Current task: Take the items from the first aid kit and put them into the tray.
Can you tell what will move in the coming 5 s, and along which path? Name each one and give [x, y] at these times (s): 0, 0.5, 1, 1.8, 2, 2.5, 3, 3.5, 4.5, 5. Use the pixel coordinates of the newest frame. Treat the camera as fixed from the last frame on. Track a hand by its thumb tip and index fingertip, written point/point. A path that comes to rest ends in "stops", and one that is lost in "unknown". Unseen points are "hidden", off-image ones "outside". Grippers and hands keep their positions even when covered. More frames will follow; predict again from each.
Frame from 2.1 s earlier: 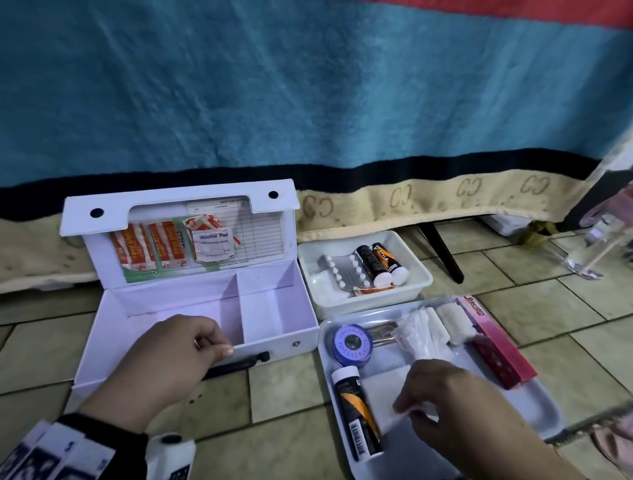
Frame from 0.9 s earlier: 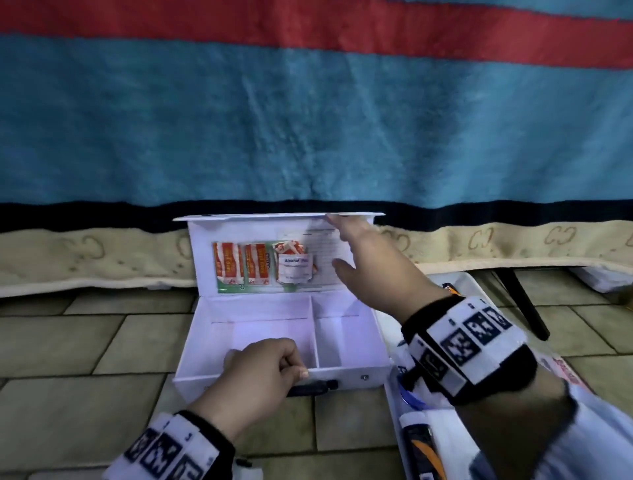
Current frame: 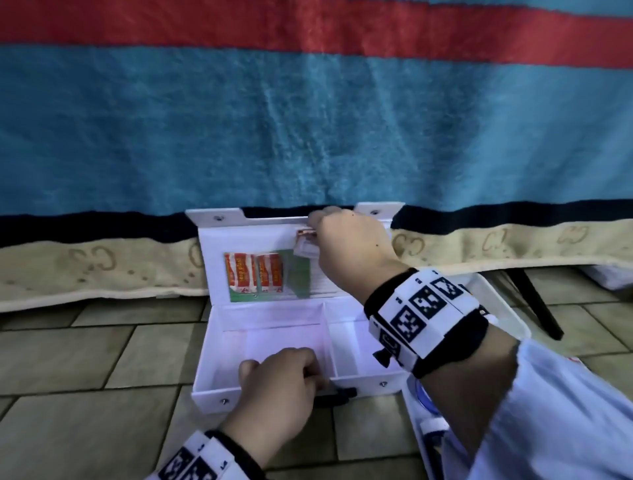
white first aid box: [297, 312] [296, 297] stops
white alcohol pad packets: [308, 245] [581, 359] [616, 477] outside [586, 479] outside outside stops
bunch of orange plasters: [305, 234] [588, 332] [608, 428] [586, 428] [583, 421] [559, 418] [569, 431] [568, 425] [578, 444] outside
left hand: [320, 362]/[319, 375] [474, 371]/[472, 348] [608, 444]/[623, 445] [586, 441]/[593, 442] [598, 450]/[600, 437] [566, 427]/[571, 421] [588, 464]/[580, 436] [578, 426]/[586, 428] [567, 428]/[565, 445] [564, 437]/[563, 446]
right hand: [327, 235]/[310, 223] [601, 354]/[614, 370] outside outside/[629, 477] outside/[627, 464] outside [610, 466]/[610, 478] outside outside outside

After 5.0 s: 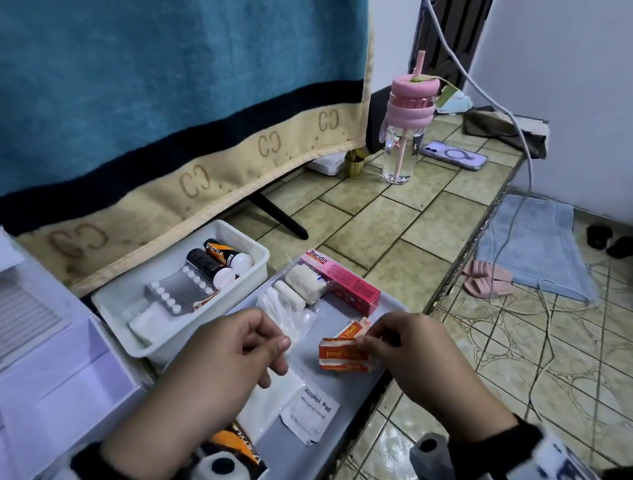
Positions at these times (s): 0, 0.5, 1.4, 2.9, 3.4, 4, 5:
orange plaster strips: hidden outside outside [364, 324] [344, 339] [341, 354] [341, 354]
orange plaster strips: hidden outside outside [141, 344] [222, 356] [359, 304] hidden
left hand: [285, 338]/[283, 349] [50, 412]/[37, 441] outside [161, 322]/[151, 326] [225, 342]/[200, 341] [241, 346]/[226, 339] outside
right hand: [353, 335]/[367, 351] [124, 359]/[136, 356] outside [387, 325]/[384, 329] [354, 330]/[356, 323] [373, 312]/[368, 318] [14, 407]/[31, 375]

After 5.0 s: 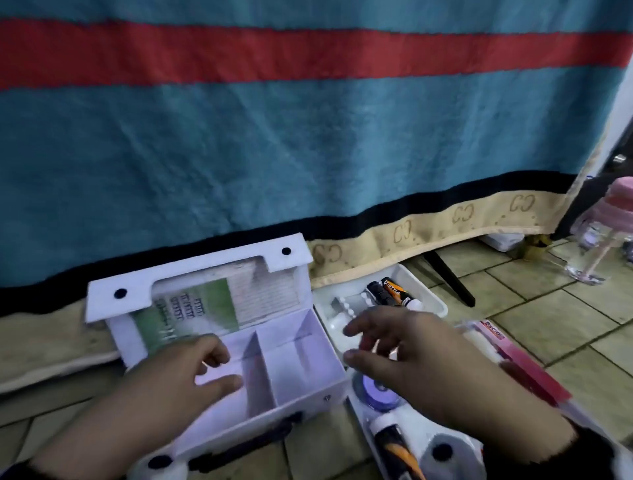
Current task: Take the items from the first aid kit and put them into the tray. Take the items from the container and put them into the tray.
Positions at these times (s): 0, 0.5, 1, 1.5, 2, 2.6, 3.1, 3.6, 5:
green first aid guide: [186, 315] [186, 315] [200, 321] [217, 217] [387, 295] [446, 336] [463, 336] [527, 291] hidden
white lined card: [263, 292] [263, 292] [238, 296] [354, 169] [570, 310] [517, 335] [514, 339] [566, 353] hidden
black and orange tube: [400, 294] [400, 294] [400, 294] [400, 294] [400, 294] [400, 294] [400, 294] [400, 294] [381, 282]
left hand: [245, 377]/[231, 367] [134, 304]/[155, 282] [160, 310]/[160, 306] [148, 226]/[151, 229] [388, 302]/[386, 311] [452, 358]/[468, 356] [463, 358]/[476, 355] [492, 326]/[496, 319] [330, 363]/[316, 348]
right hand: [340, 354]/[340, 338] [257, 258]/[234, 238] [247, 265]/[241, 261] [386, 164]/[397, 168] [610, 325]/[605, 310] [549, 336]/[543, 327] [522, 318]/[519, 310] [557, 300]/[565, 305] [395, 307]/[391, 304]

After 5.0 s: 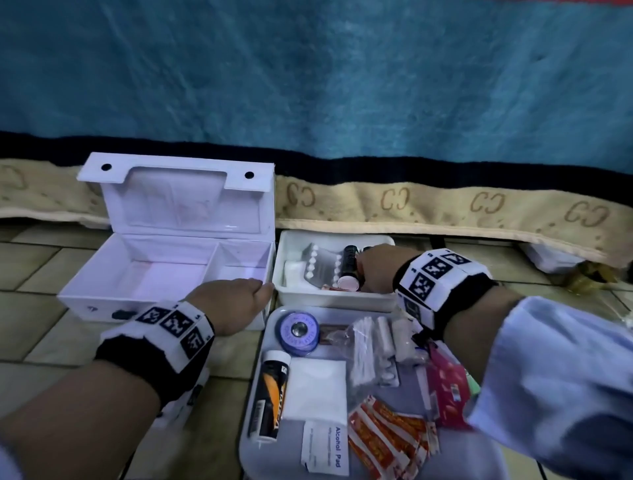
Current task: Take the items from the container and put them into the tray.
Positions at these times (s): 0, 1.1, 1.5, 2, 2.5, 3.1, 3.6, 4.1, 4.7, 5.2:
black and orange tube: [368, 253] [297, 394] stops
black and orange tube: [349, 267] [349, 267] [344, 289] [335, 323] [324, 368] [326, 380] stops
blister pack of white pills: [323, 265] [323, 265] [323, 265] [323, 265] [323, 265] [323, 265] [333, 259] [481, 307] [476, 342] [477, 343]
left hand: [263, 296]/[267, 283] [267, 292]/[259, 295] [270, 287]/[255, 301] [269, 288]/[253, 303] [266, 290]/[260, 293] [263, 294]/[263, 291] [264, 294]/[259, 294] [264, 292]/[261, 295] [265, 291]/[265, 287] [268, 290]/[260, 293]
right hand: [362, 279]/[364, 276] [288, 441]/[276, 384] [316, 277]/[318, 269] [341, 255]/[346, 259] [329, 414]/[291, 394] [342, 255]/[332, 253] [345, 260]/[361, 263] [504, 310]/[514, 314] [491, 357]/[501, 370] [381, 266]/[381, 270]

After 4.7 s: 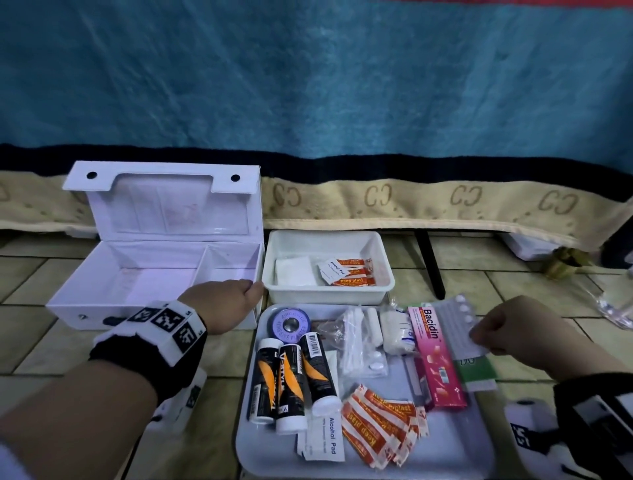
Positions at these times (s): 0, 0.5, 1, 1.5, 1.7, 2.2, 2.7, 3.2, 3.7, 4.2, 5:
white alcohol pad packet: [333, 271] [333, 271] [326, 272] [378, 272] [403, 370] [390, 381] stops
orange plaster strips: [354, 274] [354, 274] [354, 274] [354, 274] [354, 274] [354, 274] [344, 273] [375, 329] [363, 400] stops
left hand: [256, 290]/[256, 287] [258, 289]/[251, 293] [255, 290]/[249, 297] [259, 286]/[248, 299] [257, 286]/[253, 292] [253, 290]/[253, 290] [253, 291]/[256, 286] [255, 290]/[255, 287] [255, 289]/[256, 286] [254, 291]/[253, 291] [252, 292]/[249, 295]
right hand: [475, 341]/[484, 352] [367, 259]/[368, 263] [331, 281]/[348, 280] [386, 293]/[384, 290] [413, 399]/[431, 399] [400, 394]/[386, 377] [359, 264]/[342, 261] [359, 315]/[357, 315] [365, 262]/[361, 264] [336, 273]/[305, 267] [313, 286]/[296, 252]

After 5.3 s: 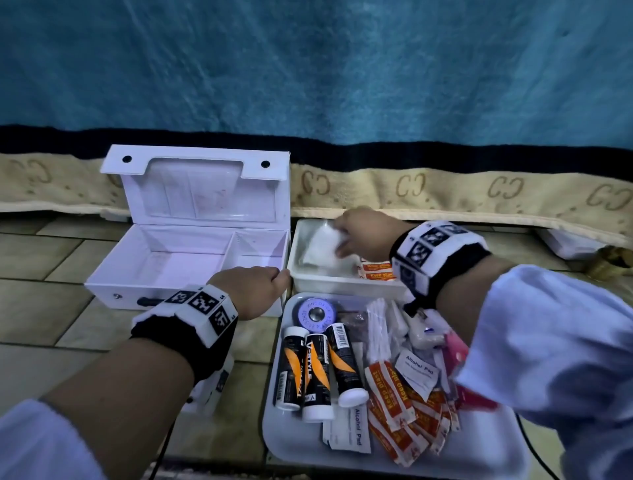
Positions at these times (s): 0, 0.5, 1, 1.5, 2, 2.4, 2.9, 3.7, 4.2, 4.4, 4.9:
white gauze packet: [323, 246] [480, 267] [498, 322] [500, 322] [504, 323] [508, 323] [508, 323] [508, 323] [508, 323] [508, 323] hidden
small white gauze roll: hidden hidden hidden hidden [326, 269] [432, 291] [445, 370] stops
single orange plaster: [379, 256] [379, 256] [379, 256] [379, 256] [379, 256] [379, 256] [379, 256] [374, 242] [412, 374] [387, 388] [412, 392]
left hand: [280, 277]/[273, 284] [286, 272]/[275, 279] [285, 273]/[279, 273] [285, 274]/[278, 279] [284, 275]/[277, 280] [281, 279]/[281, 274] [281, 279]/[280, 272] [282, 278]/[274, 284] [281, 277]/[277, 278] stops
right hand: [335, 254]/[341, 243] [497, 265]/[518, 288] [491, 308]/[518, 304] [359, 254]/[336, 251] [335, 263]/[328, 254] [423, 294]/[417, 283] [401, 302]/[407, 293] [375, 241]/[368, 241] [428, 371]/[412, 379] outside [384, 289]/[368, 274]

